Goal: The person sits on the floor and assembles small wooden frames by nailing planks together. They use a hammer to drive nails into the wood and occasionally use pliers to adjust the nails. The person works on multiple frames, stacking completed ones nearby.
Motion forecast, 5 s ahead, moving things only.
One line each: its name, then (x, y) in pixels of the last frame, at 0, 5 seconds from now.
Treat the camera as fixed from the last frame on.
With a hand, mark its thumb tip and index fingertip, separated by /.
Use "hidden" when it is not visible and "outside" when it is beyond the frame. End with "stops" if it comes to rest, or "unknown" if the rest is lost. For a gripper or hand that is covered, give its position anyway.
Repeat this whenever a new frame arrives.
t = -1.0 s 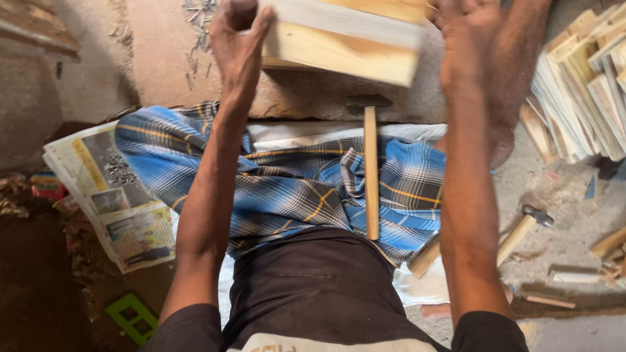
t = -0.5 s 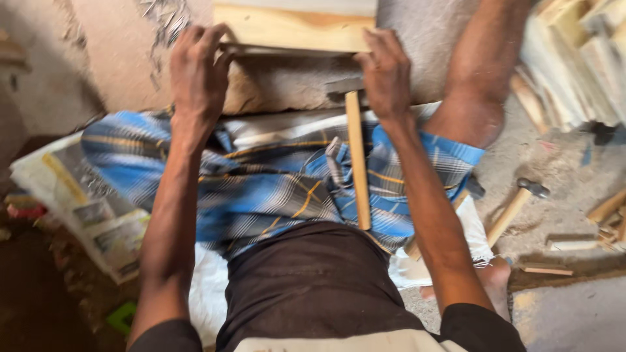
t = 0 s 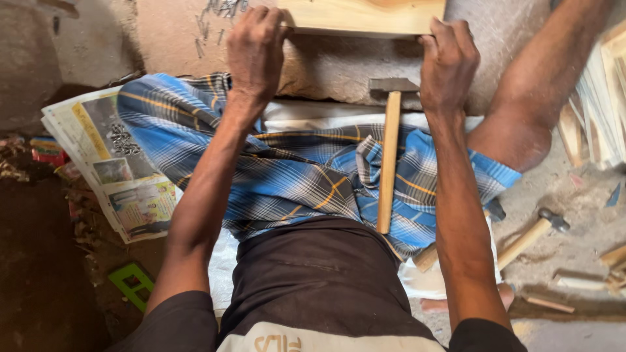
wooden-handled cross-peen hammer: (390, 149) (608, 233)
right hand: (429, 38)/(434, 20) (508, 155)/(555, 137)

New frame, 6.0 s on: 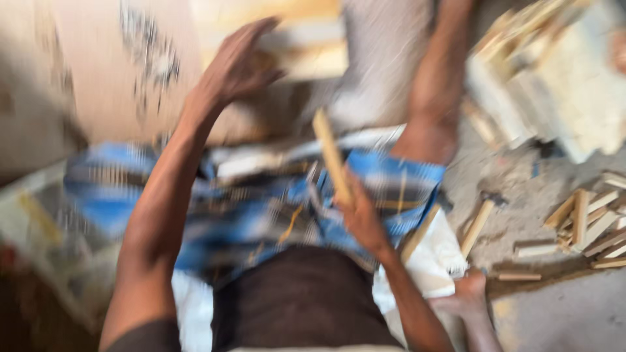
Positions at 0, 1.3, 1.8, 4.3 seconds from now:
wooden box with grey-striped panel: (289, 41) (290, 52) (287, 62) (291, 85)
wooden-handled cross-peen hammer: (333, 156) (346, 192) (346, 192) (350, 109)
left hand: (279, 69)/(270, 18) (266, 129)/(251, 97) (155, 79)/(155, 74) (294, 84)/(291, 75)
right hand: (338, 193)/(349, 162) (321, 107)/(320, 111) (323, 110)/(327, 104) (353, 157)/(362, 125)

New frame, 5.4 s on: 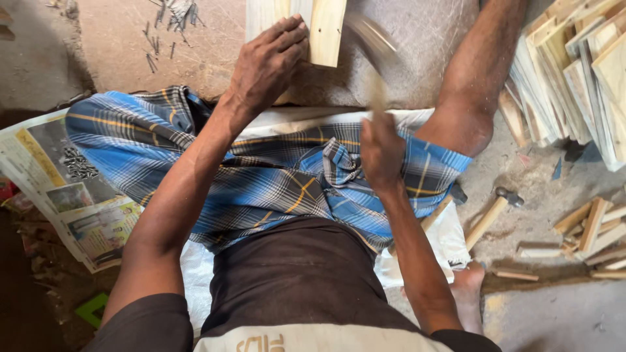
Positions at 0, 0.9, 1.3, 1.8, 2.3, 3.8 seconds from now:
wooden box with grey-striped panel: (305, 24) outside outside outside outside outside
wooden-handled cross-peen hammer: (378, 93) (370, 125) (362, 95) (341, 134) (353, 161) (353, 161)
left hand: (297, 52)/(304, 35) (335, 49)/(340, 42) outside outside outside (125, 30)/(128, 33)
right hand: (366, 124)/(376, 101) (357, 147)/(380, 114) (349, 140)/(380, 101) (339, 166)/(347, 130) (339, 67)/(374, 26) (371, 44)/(373, 26)

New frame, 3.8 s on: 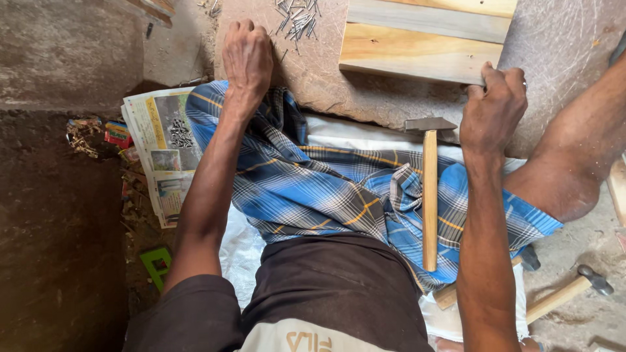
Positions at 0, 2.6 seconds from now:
wooden box with grey-striped panel: (428, 37) (425, 22)
left hand: (255, 39)/(256, 42) outside
right hand: (475, 89)/(483, 73) (493, 96)/(506, 67)

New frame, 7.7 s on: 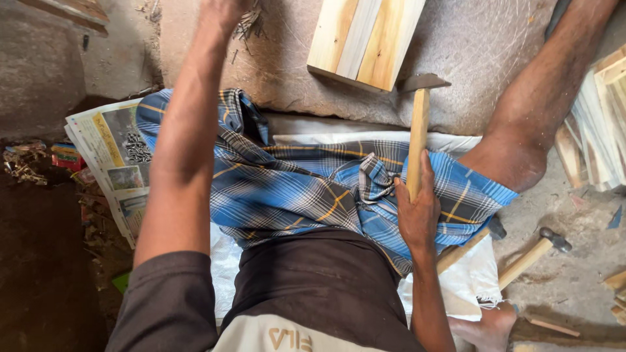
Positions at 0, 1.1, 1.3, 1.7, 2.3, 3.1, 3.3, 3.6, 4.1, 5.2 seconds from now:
wooden box with grey-striped panel: (364, 39) hidden hidden hidden (355, 44) (364, 37) (359, 30) (357, 26) (351, 17) (340, 7)
wooden-handled cross-peen hammer: (419, 137) (407, 123) (420, 112) (423, 97) (425, 94) (415, 95) (416, 136) (411, 146) (411, 152) (439, 98)
right hand: (397, 180)/(427, 152) (389, 165)/(423, 132) (400, 157)/(432, 126) (411, 143)/(436, 103) (414, 142)/(437, 110) (404, 158)/(427, 131) (408, 174)/(436, 143) (388, 147)/(403, 125) (382, 63)/(411, 34) (432, 79)/(467, 57)

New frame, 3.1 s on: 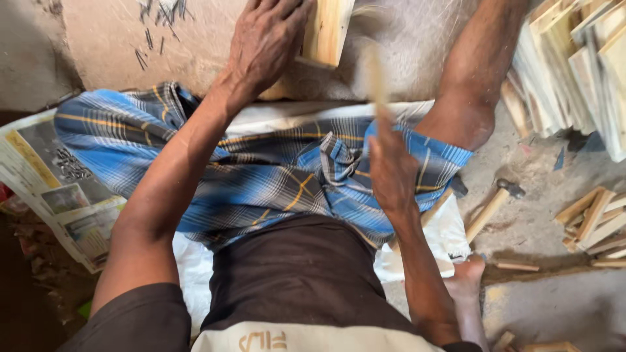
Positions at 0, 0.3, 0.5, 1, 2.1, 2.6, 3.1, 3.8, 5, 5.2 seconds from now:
wooden box with grey-striped panel: (318, 29) (312, 23) (309, 18) (302, 9) (289, 0) outside outside (357, 3) (298, 2) (298, 2)
wooden-handled cross-peen hammer: (377, 83) (383, 123) (379, 135) (380, 141) (400, 84) (398, 104) (486, 101) (424, 150) (390, 130) (383, 159)
right hand: (375, 147)/(393, 119) (381, 163)/(403, 128) (358, 140)/(369, 115) (340, 55)/(365, 22) (391, 66)/(421, 39) (383, 92)/(413, 53) (460, 124)/(511, 86) (411, 143)/(445, 106) (383, 117)/(408, 87) (370, 44)/(394, 24)

